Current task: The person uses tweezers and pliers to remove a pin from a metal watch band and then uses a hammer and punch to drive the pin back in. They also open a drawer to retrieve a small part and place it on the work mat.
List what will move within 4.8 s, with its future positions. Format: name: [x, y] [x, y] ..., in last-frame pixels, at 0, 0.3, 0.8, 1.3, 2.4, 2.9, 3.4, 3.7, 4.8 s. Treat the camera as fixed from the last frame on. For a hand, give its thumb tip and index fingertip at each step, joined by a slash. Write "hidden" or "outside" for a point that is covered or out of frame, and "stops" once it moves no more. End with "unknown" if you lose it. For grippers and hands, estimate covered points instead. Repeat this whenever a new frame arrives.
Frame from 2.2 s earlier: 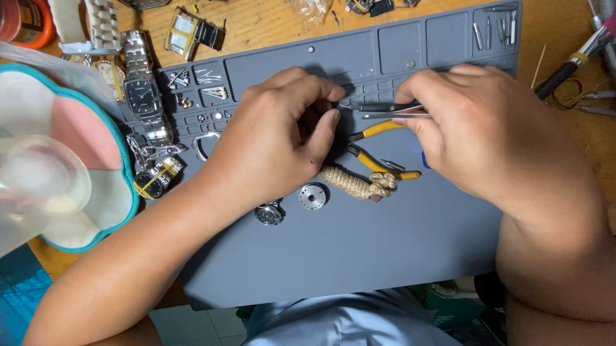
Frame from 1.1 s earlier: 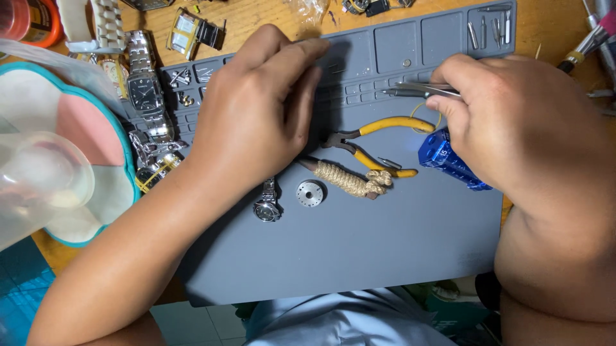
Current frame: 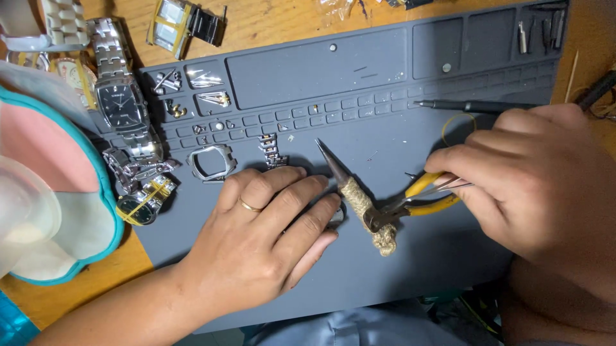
steel tweezers: [452, 184] [409, 184] [384, 168] [457, 167] [458, 146] [444, 118] [504, 86] [470, 181] [456, 151]
yellow-handled pliers: [416, 197] [405, 213] stops
small silver watch with metal band: [272, 156] [272, 156] [272, 156] [272, 156] [272, 156] [272, 156] [272, 156] [272, 156] [281, 198]
left hand: [337, 234]/[332, 198] [345, 237]/[353, 192] [341, 242]/[348, 204] [340, 246]/[347, 208] [337, 234]/[347, 197] [344, 243]/[351, 206] [295, 286]/[309, 242] [288, 271]/[238, 237] [174, 342]/[178, 296]
right hand: [441, 176]/[429, 168] [412, 140]/[390, 159] [409, 161]/[388, 154] [449, 172]/[433, 161] [413, 134]/[425, 123] [402, 91]/[423, 97] [472, 73]/[511, 77] [479, 152]/[463, 131] [287, 242]/[272, 235]

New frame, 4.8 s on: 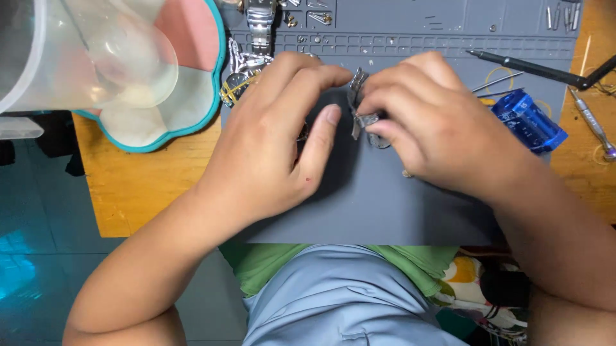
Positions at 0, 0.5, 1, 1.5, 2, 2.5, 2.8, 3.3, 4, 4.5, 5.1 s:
yellow-handled pliers: [449, 134] [449, 134] [449, 134] [449, 134] [441, 126] [476, 121] stops
twine-wrapped pointed blade: [406, 140] [406, 140] [406, 140] [406, 140] [406, 140] [410, 124] [475, 99] [459, 185] [486, 94] outside [538, 76]
small silver watch with metal band: [359, 111] [396, 101] [386, 118] [384, 118] [376, 121] [364, 109] [368, 111] [372, 123] [375, 124] [379, 133] [378, 128]
short steel punch pin: [460, 123] [460, 123] [460, 123] [460, 123] [460, 123] [460, 123] [460, 123] [460, 123] [453, 112] [480, 75] [531, 6]
left hand: [332, 107]/[342, 78] [383, 112]/[390, 103] [369, 109]/[384, 131] [372, 124]/[378, 110] [373, 128]/[346, 136] [360, 122]/[333, 129] [363, 122]/[340, 129] [371, 132]/[362, 124] [371, 129]/[365, 121] [376, 140]/[368, 132] [374, 132]/[372, 124]
right hand: [372, 121]/[366, 110] [416, 100]/[403, 87] [403, 105]/[411, 105] [511, 11]/[503, 14] [472, 113]/[453, 108] [403, 158]/[409, 111] [475, 126]/[457, 86] [453, 186]/[436, 153] [449, 124]/[462, 124] [541, 69]/[546, 66] [453, 120]/[540, 40]

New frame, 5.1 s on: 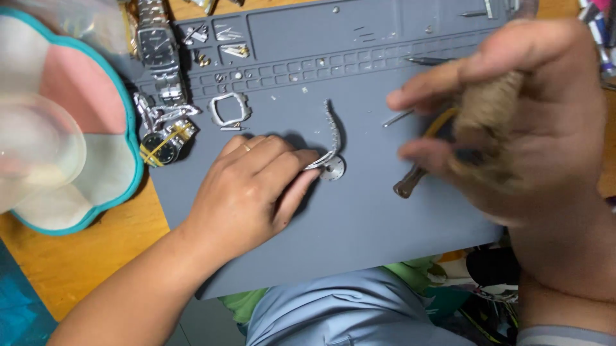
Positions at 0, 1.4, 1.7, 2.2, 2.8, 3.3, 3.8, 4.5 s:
twine-wrapped pointed blade: [489, 106] [419, 186] [420, 181] [418, 176] [416, 176] [407, 188] [394, 159] [395, 143]
small silver watch with metal band: [325, 159] [323, 162] [322, 163] [321, 162] [320, 163] [318, 161] [314, 146] [317, 144]
left hand: [317, 171]/[315, 160] [317, 164]/[317, 154] [317, 163]/[317, 154] [316, 165]/[318, 152] [317, 163]/[317, 153] [311, 163]/[314, 152] [301, 151]/[308, 141] [303, 154]/[307, 144]
right hand: [401, 153]/[487, 61] [355, 197]/[366, 174] [364, 192]/[366, 163] [362, 189]/[363, 162] [361, 187]/[361, 161] [342, 201]/[347, 167] [328, 171]/[335, 144] [333, 165]/[341, 135]

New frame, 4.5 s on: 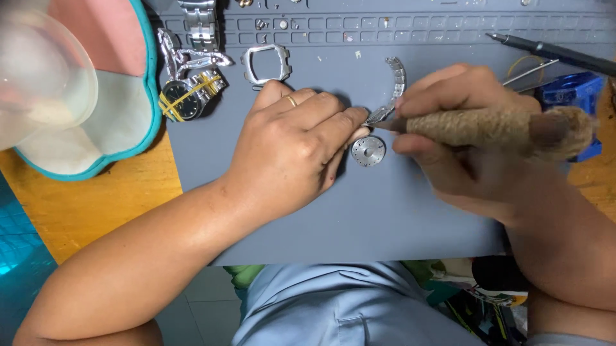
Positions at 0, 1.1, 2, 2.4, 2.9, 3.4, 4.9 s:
twine-wrapped pointed blade: [467, 127] [487, 154] [450, 156] [459, 142] [506, 112] [555, 105] [500, 171]
small silver watch with metal band: [379, 116] [377, 117] [375, 119] [368, 120] [355, 108] [340, 115] [371, 120]
left hand: [362, 126]/[365, 115] [368, 122]/[369, 112] [346, 117]/[365, 110] [362, 122]/[362, 112] [355, 115]/[362, 102] [339, 124]/[345, 105] [361, 122]/[368, 118]
right hand: [397, 143]/[408, 110] [416, 161]/[414, 124] [378, 158]/[390, 131] [391, 146]/[391, 127] [448, 90]/[453, 71] [485, 81]/[507, 54] [409, 161]/[411, 133]

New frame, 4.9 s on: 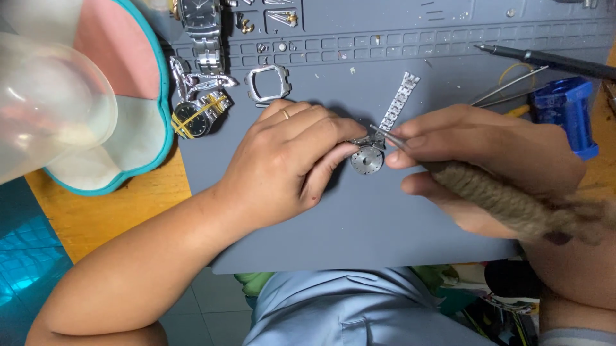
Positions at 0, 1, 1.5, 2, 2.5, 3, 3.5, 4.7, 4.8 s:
twine-wrapped pointed blade: [481, 189] [490, 187] [475, 166] [444, 193] [450, 149] [482, 144] [467, 150] [490, 136] [494, 131]
small silver watch with metal band: [364, 141] [363, 148] [363, 148] [365, 155] [368, 150] [362, 140] [361, 147] [381, 166] [382, 165]
left hand: [354, 144]/[361, 139] [348, 148]/[355, 146] [350, 146]/[353, 147] [358, 151]/[352, 151] [342, 138]/[352, 150] [352, 141]/[356, 140] [352, 146]/[353, 149] [363, 163]/[369, 160] [364, 163]/[371, 162]
right hand: [399, 179]/[399, 153] [404, 189]/[406, 155] [389, 167]/[395, 140] [373, 174]/[381, 157] [380, 161]/[392, 135] [401, 161]/[393, 131] [383, 166]/[387, 144] [411, 174]/[398, 152] [416, 171]/[402, 148]

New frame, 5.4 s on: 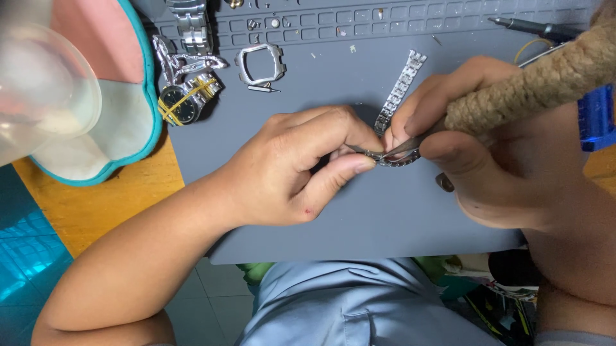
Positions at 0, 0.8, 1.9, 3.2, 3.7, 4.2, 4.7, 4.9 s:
twine-wrapped pointed blade: [515, 94] [489, 80] [525, 131] [507, 169] [425, 208] [472, 114] [479, 102] [469, 88]
small silver watch with metal band: [389, 159] [386, 166] [373, 157] [375, 142] [373, 145] [373, 148] [377, 153] [380, 155]
left hand: [366, 157]/[374, 157] [375, 173]/[387, 168] [371, 160]/[387, 154] [363, 149]/[381, 133] [366, 148]/[374, 132] [365, 151]/[383, 144] [371, 157]/[382, 156] [371, 156]/[375, 155]
right hand: [434, 146]/[417, 123] [413, 142]/[400, 137] [450, 173]/[419, 126] [399, 166]/[413, 141] [362, 177]/[376, 165] [393, 142]/[400, 134] [397, 141]/[407, 139] [397, 136]/[402, 136]

